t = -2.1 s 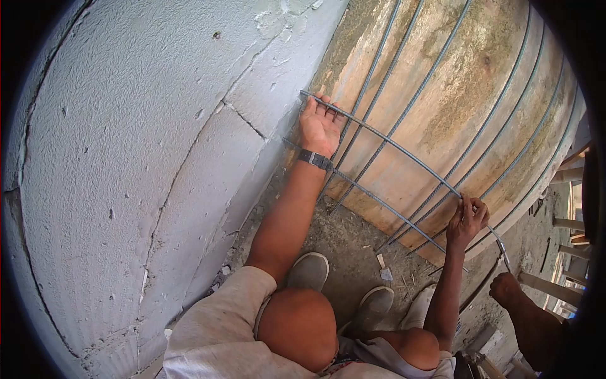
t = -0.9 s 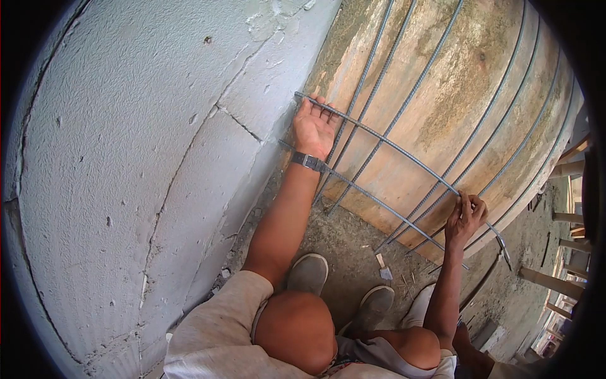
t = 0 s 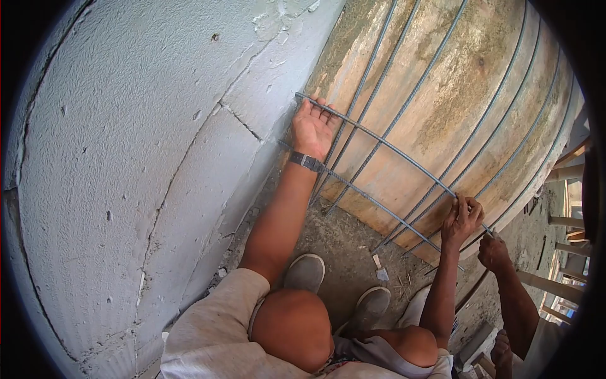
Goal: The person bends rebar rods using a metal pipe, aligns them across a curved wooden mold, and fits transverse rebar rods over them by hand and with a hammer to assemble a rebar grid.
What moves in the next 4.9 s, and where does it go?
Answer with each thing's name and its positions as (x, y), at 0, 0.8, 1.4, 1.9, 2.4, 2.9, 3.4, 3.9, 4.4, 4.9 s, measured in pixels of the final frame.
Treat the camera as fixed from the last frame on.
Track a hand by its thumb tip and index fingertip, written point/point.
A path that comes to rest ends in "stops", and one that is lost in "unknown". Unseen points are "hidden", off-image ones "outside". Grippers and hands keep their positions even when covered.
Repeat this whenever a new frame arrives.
short steel rebar rod: (407, 156) (406, 157) (405, 159) (405, 157) (406, 157) (404, 163) (433, 183) (411, 170) stops
short steel rebar rod: hidden hidden hidden hidden hidden hidden hidden (487, 301) (513, 264) (414, 197)
left hand: (305, 99)/(315, 97) (305, 98)/(315, 97) (301, 98)/(313, 96) (300, 97)/(312, 96) (301, 97)/(313, 96) (296, 96)/(307, 94) (389, 154)/(379, 115) (391, 207)/(402, 177) (411, 217)/(420, 192) (403, 146)/(413, 153)
right hand: (457, 200)/(460, 193) (458, 200)/(460, 193) (456, 201)/(459, 193) (457, 198)/(459, 191) (457, 199)/(459, 191) (458, 206)/(463, 198) (454, 286)/(458, 286) (485, 297)/(491, 297) (512, 265)/(509, 269) (421, 255)/(423, 254)

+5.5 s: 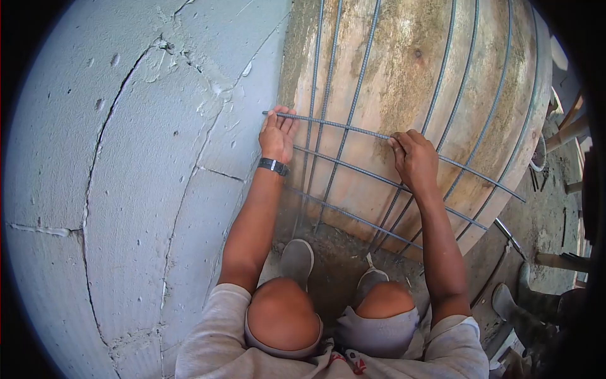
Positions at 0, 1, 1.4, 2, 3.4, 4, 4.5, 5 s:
short steel rebar rod: (398, 140) (364, 108) (362, 108) (367, 107) stops
left hand: (270, 111)/(280, 106) (273, 89)/(286, 84) (273, 89)/(289, 84) (283, 91)/(296, 84) (290, 92)/(306, 86) (287, 92)/(305, 86) (286, 92)/(301, 88) (284, 92)/(298, 87)
right hand: (393, 140)/(397, 139) (397, 117)/(398, 114) (397, 116)/(399, 114) (397, 115)/(397, 113) (397, 116)/(399, 114) (395, 116)/(395, 114) stops

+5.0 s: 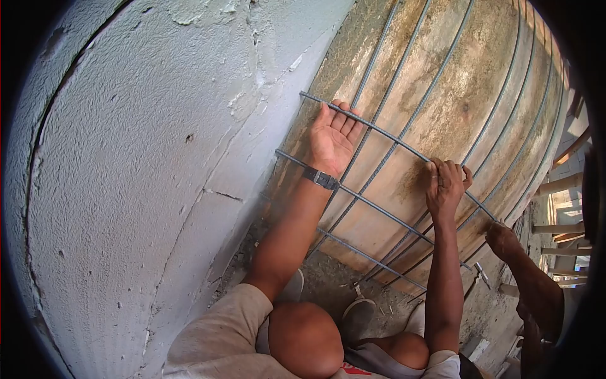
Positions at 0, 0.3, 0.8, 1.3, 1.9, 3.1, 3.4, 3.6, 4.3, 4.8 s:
short steel rebar rod: (415, 152) (414, 151) (414, 151) (413, 151) (413, 150) (412, 150) (410, 151) (410, 151) (403, 155) (407, 157)
left hand: (323, 104)/(338, 103) (322, 103)/(337, 102) (318, 102)/(335, 100) (316, 101)/(331, 98) (311, 98)/(327, 97) (309, 98)/(324, 97) (306, 96)/(320, 95) (306, 97)/(319, 96) (307, 98)/(320, 95) (439, 183)/(447, 163)
right hand: (432, 164)/(433, 161) (432, 164)/(433, 161) (431, 162)/(432, 159) (431, 162)/(430, 157) (428, 160)/(427, 155) (423, 157)/(425, 154) (422, 157)/(422, 153) (421, 156)/(422, 153) (423, 161)/(426, 158) (483, 284)/(485, 284)

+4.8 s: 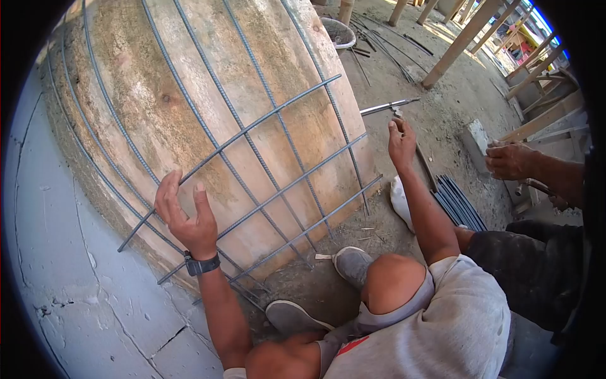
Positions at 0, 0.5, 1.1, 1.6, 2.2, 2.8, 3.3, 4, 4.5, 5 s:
short steel rebar rod: hidden hidden (447, 213) (419, 91) (155, 127) (166, 136) (170, 111) (152, 116) (153, 113) (155, 112)
left hand: (197, 185)/(178, 172) (272, 163)/(250, 140) (265, 162)/(244, 135) (268, 164)/(240, 138) (129, 201)/(116, 198) (96, 185)/(102, 180) (92, 182)/(98, 177) (87, 182)/(95, 174) stops
right hand: (391, 123)/(394, 119) (431, 186)/(437, 183) (449, 206)/(451, 202) (424, 99)/(420, 89) (118, 175)/(106, 177) (189, 129)/(169, 113) (214, 85)/(208, 80) (209, 78)/(201, 73) stops

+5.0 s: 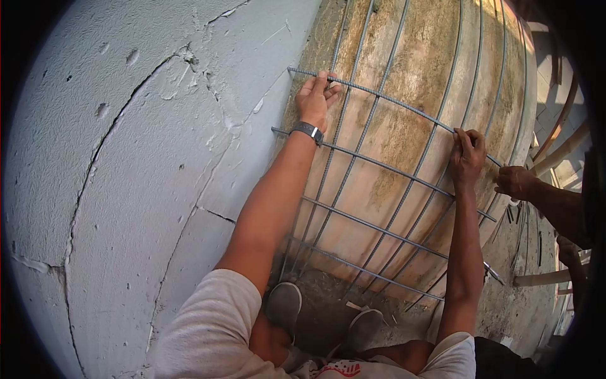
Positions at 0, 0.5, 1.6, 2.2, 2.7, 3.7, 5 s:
short steel rebar rod: (417, 111) (416, 110) (410, 107) (410, 108) (412, 108) (419, 110) (430, 116)
left hand: (323, 72)/(329, 75) (321, 71)/(328, 75) (316, 68)/(322, 76) (311, 68)/(322, 80) (307, 67)/(322, 79) (303, 69)/(321, 80) (299, 68)/(322, 79)
right hand: (456, 136)/(457, 130) (455, 136)/(457, 129) (449, 131)/(453, 126) (447, 129)/(451, 126) (443, 129)/(450, 125) stops

